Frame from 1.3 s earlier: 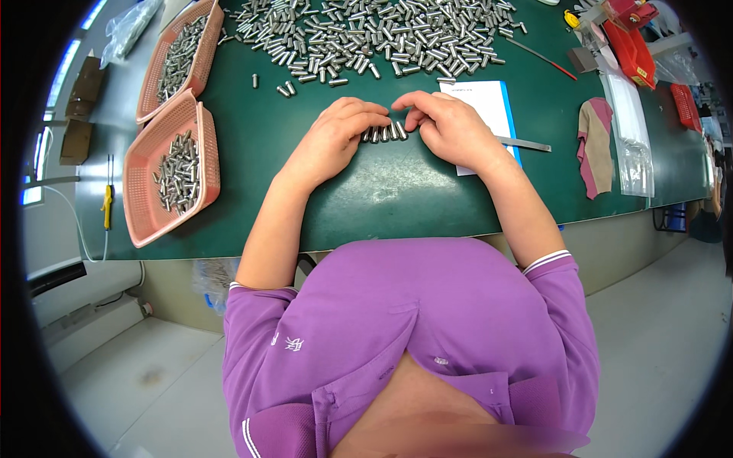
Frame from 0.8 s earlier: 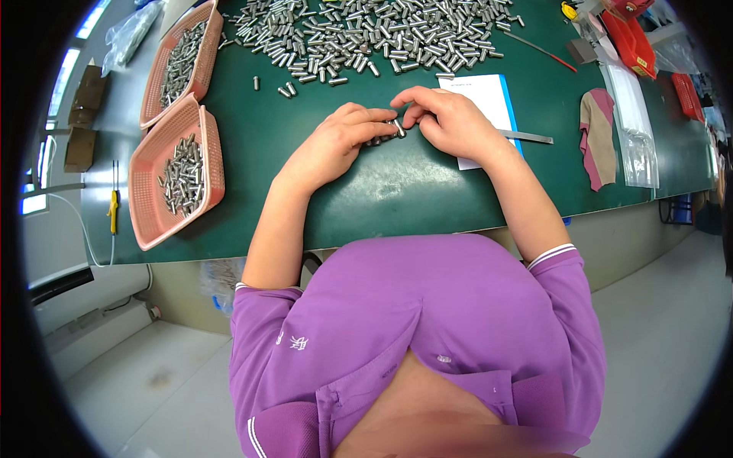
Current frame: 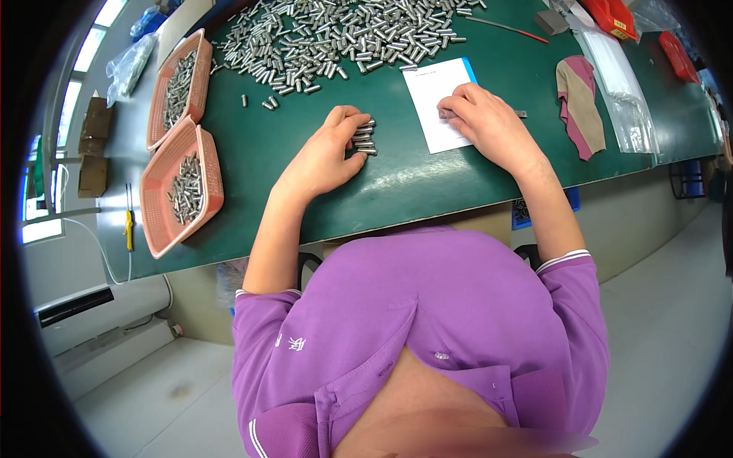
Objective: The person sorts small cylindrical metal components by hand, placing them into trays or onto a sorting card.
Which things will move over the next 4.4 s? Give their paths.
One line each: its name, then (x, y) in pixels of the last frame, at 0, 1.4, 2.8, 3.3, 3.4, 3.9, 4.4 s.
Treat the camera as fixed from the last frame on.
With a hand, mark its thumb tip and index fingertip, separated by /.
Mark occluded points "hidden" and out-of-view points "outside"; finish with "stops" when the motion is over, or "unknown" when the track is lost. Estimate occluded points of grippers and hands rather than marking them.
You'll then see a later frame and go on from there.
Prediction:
white and blue paper booklet: (444, 105) (430, 130) stops
metal blade with red taped handle: (483, 113) (462, 88) hidden (432, 90) (430, 90) (435, 92) (430, 96)
small bunch of silver metal cylinders: (364, 137) (393, 139) (392, 147) stops
left hand: (359, 157)/(371, 121) (385, 135)/(388, 119) (388, 131)/(386, 128) stops
right hand: (452, 121)/(449, 111) (438, 41)/(441, 87) (448, 39)/(439, 102) (453, 36)/(441, 97) (450, 36)/(439, 97) (459, 32)/(446, 89) (436, 36)/(427, 92)

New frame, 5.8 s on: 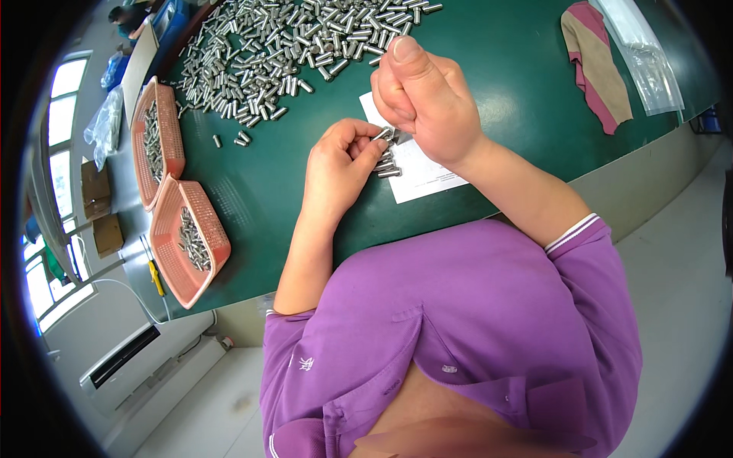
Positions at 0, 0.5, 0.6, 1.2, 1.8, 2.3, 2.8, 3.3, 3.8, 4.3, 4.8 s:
metal blade with red taped handle: (402, 133) (400, 129) (400, 128) (403, 125) (403, 133) (412, 137) (412, 135) (411, 135) (411, 131) (413, 138) (411, 147)
left hand: (380, 145)/(373, 136) (380, 145)/(373, 136) (380, 145)/(373, 136) (380, 144)/(373, 135) (378, 149)/(373, 135) (377, 158)/(376, 132) (382, 150)/(386, 133) (381, 150)/(383, 134) (379, 151)/(378, 137) (382, 154)/(376, 149) (383, 153)/(376, 152)
right hand: (403, 28)/(411, 105) (416, 21)/(421, 106) (412, 26)/(418, 108) (422, 20)/(423, 100) (406, 32)/(408, 107) (398, 28)/(415, 109) (403, 28)/(418, 109) (409, 26)/(416, 108) (395, 33)/(409, 103) (401, 28)/(418, 107) (400, 41)/(411, 117)

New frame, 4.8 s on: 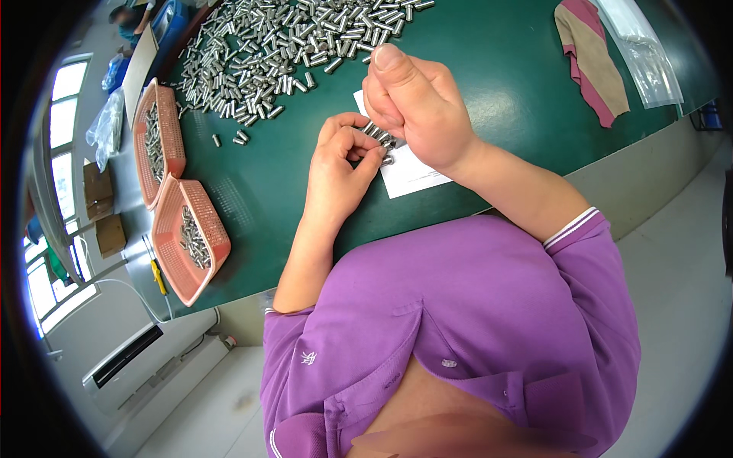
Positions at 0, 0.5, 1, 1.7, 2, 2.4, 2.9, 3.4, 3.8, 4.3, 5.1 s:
white and blue paper booklet: (408, 153) (408, 153) (408, 153) (408, 153) (408, 153) (408, 153) (408, 153) (404, 145) (401, 137) (410, 129) (410, 129)
metal blade with red taped handle: (401, 141) (400, 136) (406, 141) (404, 148) (402, 148) (402, 148) (400, 124) (399, 108) (415, 112) (426, 111) (426, 111)
small bunch of silver metal cylinders: (383, 142) (384, 140) (379, 141) (380, 141) (380, 139) (381, 136) (377, 139) (346, 181) (352, 177) (363, 188) (369, 183)
left hand: (379, 149)/(372, 149) (380, 150)/(372, 149) (381, 162)/(369, 153) (383, 162)/(373, 156) (384, 161)/(373, 157) (382, 161)/(372, 154) (394, 156)/(390, 129) (354, 198)/(355, 178) (366, 188)/(333, 142) (376, 198)/(351, 145) (372, 198)/(336, 149)
right hand: (388, 37)/(401, 111) (393, 38)/(403, 106) (383, 34)/(401, 107) (386, 49)/(402, 122) (390, 50)/(398, 119) (376, 49)/(386, 116) (345, 82)/(378, 84) (387, 161)/(410, 151) (436, 171)/(430, 163) (409, 190)/(395, 165) (389, 189)/(373, 169)

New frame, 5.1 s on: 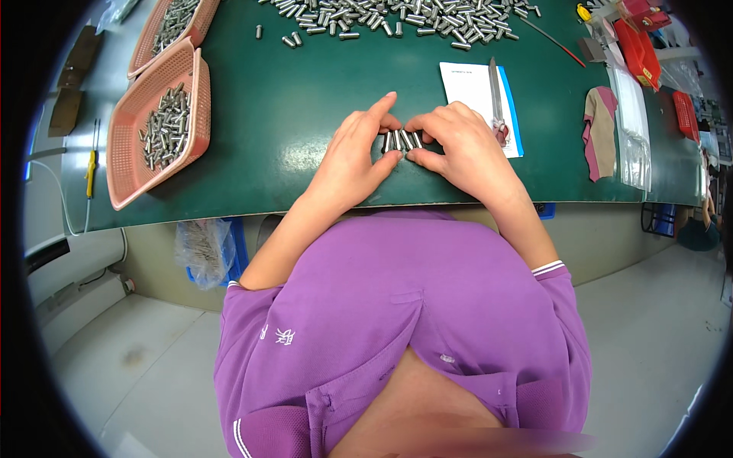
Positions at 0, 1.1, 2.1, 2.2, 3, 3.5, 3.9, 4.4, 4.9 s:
small bunch of silver metal cylinders: (402, 141) (386, 138) (398, 142) (402, 140) (398, 142) (378, 141) (366, 140) (394, 141) (395, 145)
left hand: (393, 158)/(394, 95) (363, 157)/(368, 115) (385, 163)/(391, 105) (386, 160)/(394, 103) (383, 157)/(389, 102) (345, 141)/(348, 97) (339, 139)/(338, 96) (382, 153)/(382, 120) (391, 158)/(391, 136)
right hand: (417, 155)/(414, 130) (386, 161)/(384, 124) (408, 157)/(407, 130) (409, 154)/(409, 129) (422, 157)/(416, 124) (408, 166)/(400, 132) (409, 165)/(402, 135) (418, 149)/(415, 124) (412, 152)/(411, 132)

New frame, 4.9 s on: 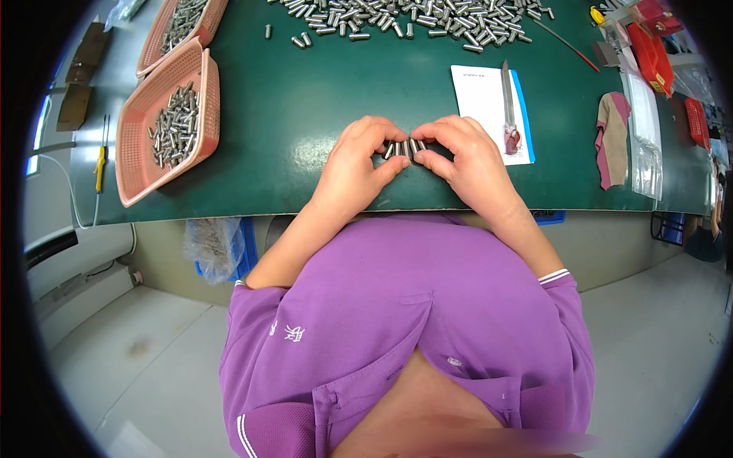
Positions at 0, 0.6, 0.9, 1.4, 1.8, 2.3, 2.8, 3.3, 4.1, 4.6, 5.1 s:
small bunch of silver metal cylinders: (404, 149) (407, 150) (406, 149) (407, 151) (408, 150) (405, 146) (402, 145) (406, 145) (416, 149) (408, 151) (419, 136)
left hand: (400, 161)/(400, 139) (404, 165)/(401, 112) (403, 165)/(401, 111) (400, 162)/(404, 113) (390, 166)/(395, 111) (381, 155)/(385, 100) (385, 155)/(382, 95) (388, 149)/(370, 89) (394, 161)/(392, 101) (400, 163)/(408, 124) (386, 136)/(390, 126)
right hand: (421, 156)/(421, 136) (422, 159)/(424, 137) (420, 158)/(422, 126) (422, 157)/(419, 125) (420, 161)/(417, 126) (415, 167)/(418, 121) (422, 149)/(422, 113) (415, 127)/(409, 120) (441, 155)/(439, 142) (421, 162)/(415, 141) (446, 132)/(434, 120)

